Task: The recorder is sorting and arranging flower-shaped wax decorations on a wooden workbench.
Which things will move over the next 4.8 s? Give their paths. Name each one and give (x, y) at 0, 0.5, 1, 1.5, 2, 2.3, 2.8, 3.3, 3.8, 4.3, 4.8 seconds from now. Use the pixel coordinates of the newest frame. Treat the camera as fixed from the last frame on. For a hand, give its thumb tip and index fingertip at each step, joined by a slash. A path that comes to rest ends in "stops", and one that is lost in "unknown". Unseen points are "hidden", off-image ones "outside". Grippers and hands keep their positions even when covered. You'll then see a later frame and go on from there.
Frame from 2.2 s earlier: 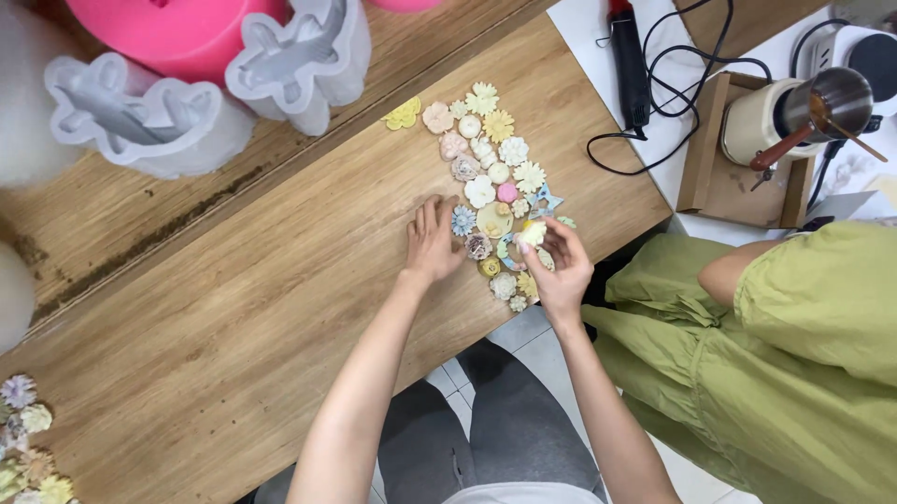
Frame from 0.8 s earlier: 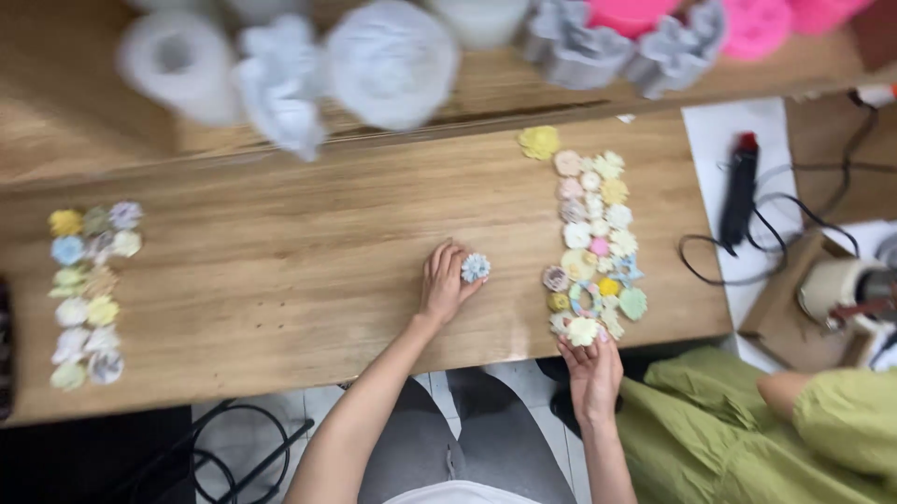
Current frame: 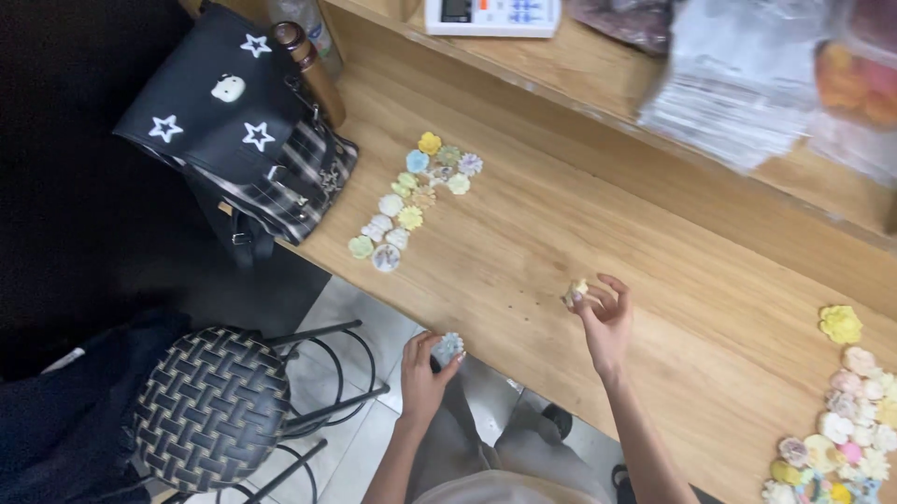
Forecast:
blue wax daisy: (448, 347) (386, 325) (400, 309) (408, 303) (412, 281) (426, 244) (423, 239) (435, 231) stops
cream wax flower: (576, 293) (439, 218) (434, 217) (433, 215) (440, 211) stops
left hand: (457, 359)/(439, 340) (394, 337)/(376, 320) (410, 317)/(391, 300) (417, 313)/(399, 293) (423, 292)/(401, 273) (435, 251)/(414, 233) (430, 253)/(402, 223) (427, 255)/(396, 225) (429, 252)/(398, 221) (473, 323)/(469, 322) (536, 376)/(528, 370)
right hand: (579, 296)/(600, 277) (429, 224)/(436, 193) (428, 226)/(422, 195) (429, 224)/(429, 188) (432, 221)/(440, 196) (454, 256)/(458, 251) (443, 250)/(456, 242) (445, 238)/(462, 231) (447, 239)/(461, 232) (519, 297)/(522, 288) (618, 368)/(617, 359)

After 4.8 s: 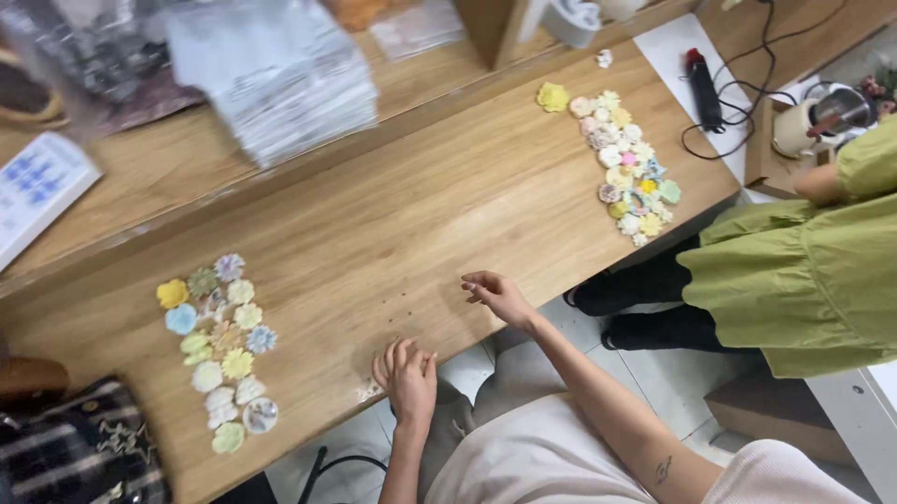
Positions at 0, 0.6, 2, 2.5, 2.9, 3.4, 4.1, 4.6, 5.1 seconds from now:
purple mottled wax flower: (608, 193) (608, 193) (575, 217) (457, 271) (279, 374) (253, 371) (258, 363) (262, 352) (262, 352)
olive-yellow round wax flower: (617, 209) (617, 209) (600, 227) (549, 242) (442, 300) (394, 318) (389, 335) (342, 364) (285, 383)
left hand: (434, 356)/(425, 358) (564, 258)/(558, 235) (577, 231)/(569, 209) (470, 281)/(446, 272) (297, 377)/(263, 380) (273, 374)/(226, 379) (279, 359)/(220, 367) (285, 385)/(219, 388) (346, 443)/(287, 461)
right hand: (471, 285)/(465, 277) (609, 230)/(623, 210) (598, 234)/(607, 220) (540, 248)/(548, 236) (434, 310)/(440, 291) (381, 333)/(388, 311) (377, 350)/(382, 326) (334, 380)/(328, 357) (296, 389)/(266, 383)

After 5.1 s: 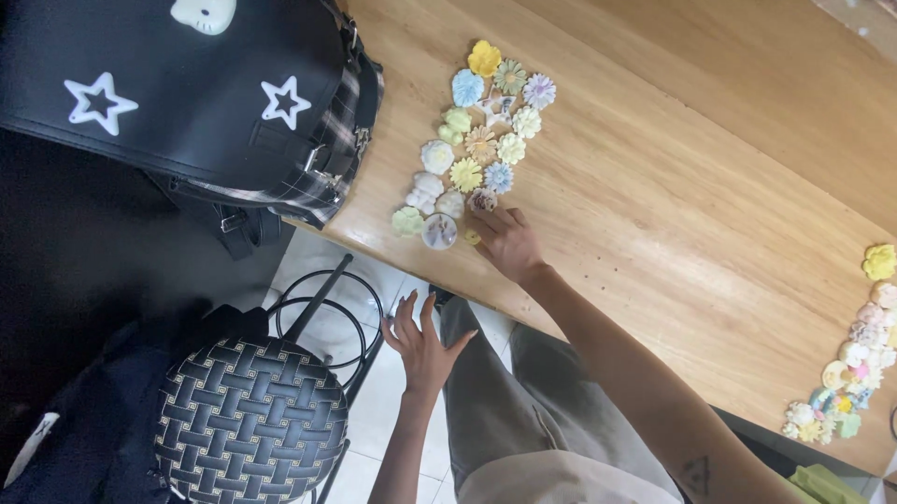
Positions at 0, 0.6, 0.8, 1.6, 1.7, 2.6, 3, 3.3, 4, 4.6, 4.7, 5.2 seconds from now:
olive-yellow round wax flower: (472, 235) (468, 225) (501, 223) stops
white wax rose: (800, 414) (800, 414) (800, 414) (800, 414) (800, 414) (800, 407) (790, 400) (710, 360) (537, 260) (571, 278) (584, 272) (602, 163)
left hand: (472, 331)/(427, 296) (472, 331)/(426, 299) (484, 333)/(444, 298) (713, 405)/(725, 368) (736, 421)/(750, 385) (770, 461)/(781, 427) (717, 439)/(721, 407) (634, 391)/(616, 366) (493, 342)/(483, 327) (502, 316)/(496, 306) (499, 311)/(492, 301) (484, 349)/(475, 336)
right hand: (478, 250)/(469, 222) (466, 240)/(471, 203) (485, 254)/(499, 217) (798, 433)/(828, 444) (802, 437)/(833, 450) (787, 406)/(811, 411) (777, 402)/(804, 402) (699, 370)/(721, 354) (527, 275)/(547, 252) (561, 288)/(581, 264) (571, 284)/(591, 262) (588, 176)/(612, 154)

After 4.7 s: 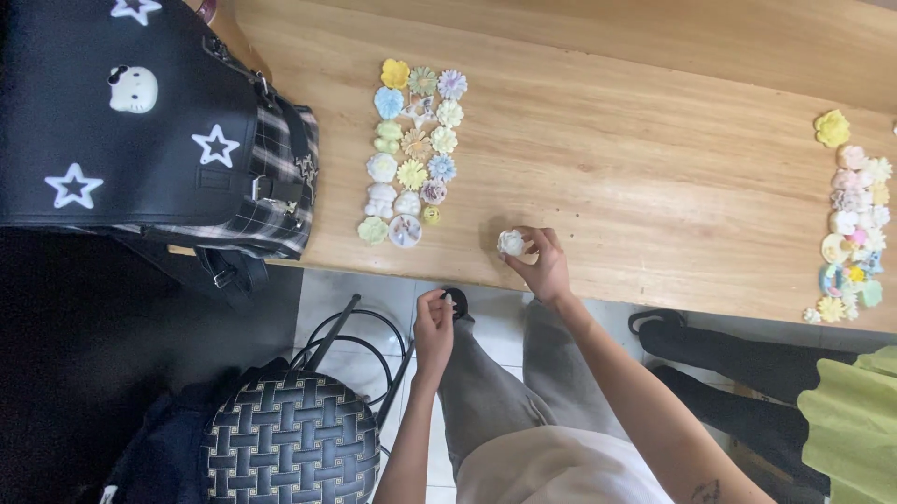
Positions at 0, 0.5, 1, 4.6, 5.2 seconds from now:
white wax rose: (512, 242) (496, 139) (453, 109) (486, 88) (486, 88)
tiny white wax flower: (812, 315) (812, 315) (812, 315) (435, 233) (432, 234)
left hand: (449, 304)/(442, 296) (447, 343)/(438, 334) (438, 361)/(429, 358) outside (408, 462)/(348, 424)
right hand: (504, 257)/(515, 231) (489, 155)/(502, 128) (449, 124)/(456, 96) (445, 247)/(448, 230) (438, 247)/(445, 229)

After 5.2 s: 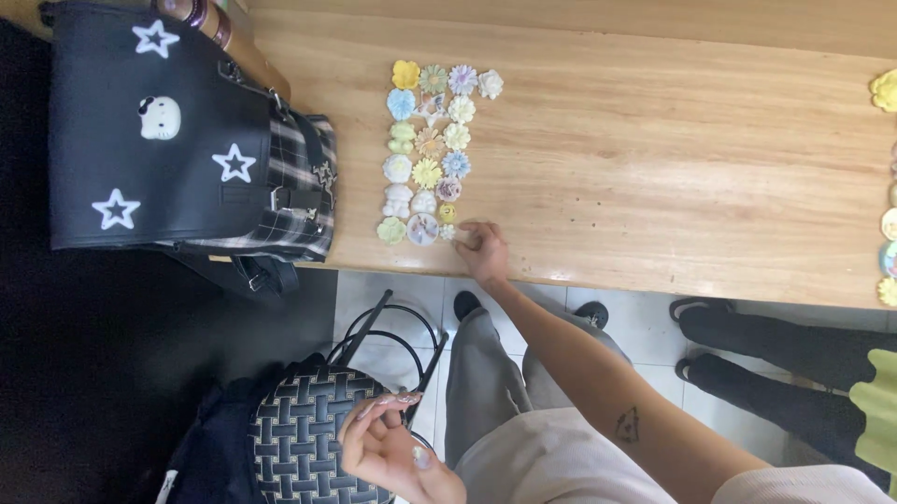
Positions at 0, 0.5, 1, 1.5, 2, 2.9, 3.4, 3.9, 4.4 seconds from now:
peach wax blossom: hidden outside outside outside outside outside (784, 298) (782, 308) (814, 302)
small pale pink wax flower: hidden outside outside outside outside outside outside outside (854, 163)
left hand: (417, 444)/(364, 412) (542, 314)/(536, 301) (741, 322)/(743, 310) (862, 313)/(860, 293) (802, 317)/(802, 296) (839, 251)/(843, 252) (763, 277)/(768, 274) (758, 291)/(761, 284) (790, 287)/(791, 279)
right hand: (458, 244)/(463, 227) (571, 268)/(579, 248) (826, 297)/(843, 284) outside (882, 146)/outside outside (893, 162)/outside (893, 173)/outside (842, 184)/(861, 142)

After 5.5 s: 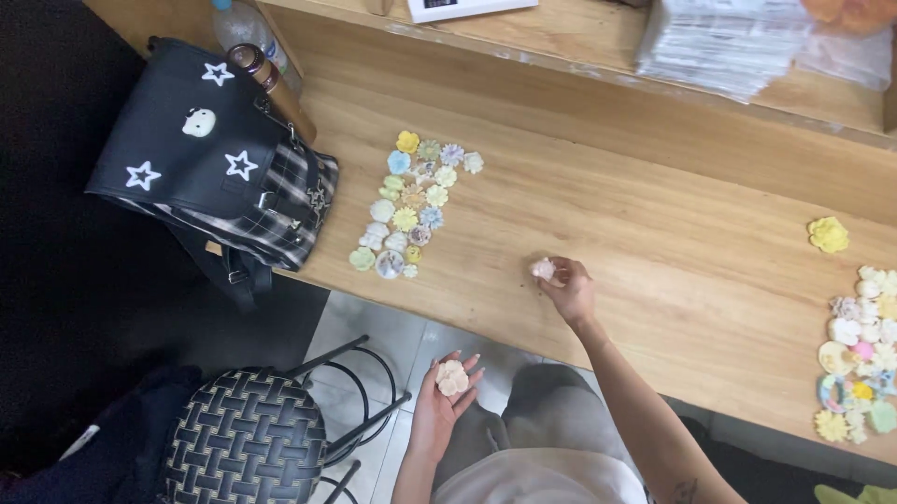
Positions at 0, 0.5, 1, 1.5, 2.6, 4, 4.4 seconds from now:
peach wax blossom: (451, 378) (392, 349) (396, 314) (404, 313) (430, 268) (446, 195) (459, 181)
small pale pink wax flower: (542, 269) (467, 196) (455, 179) (458, 175) (440, 143) stops
left hand: (434, 363)/(458, 354) (376, 344)/(401, 332) (381, 313)/(404, 305) (389, 312)/(409, 304) (409, 267)/(441, 269) (377, 309)/(405, 309) (397, 310)/(417, 311)
right hand: (539, 277)/(552, 258) (467, 208)/(476, 191) (456, 194)/(468, 177) (461, 190)/(475, 174) (433, 285)/(426, 248) (443, 212)/(465, 186) (496, 263)/(512, 233)

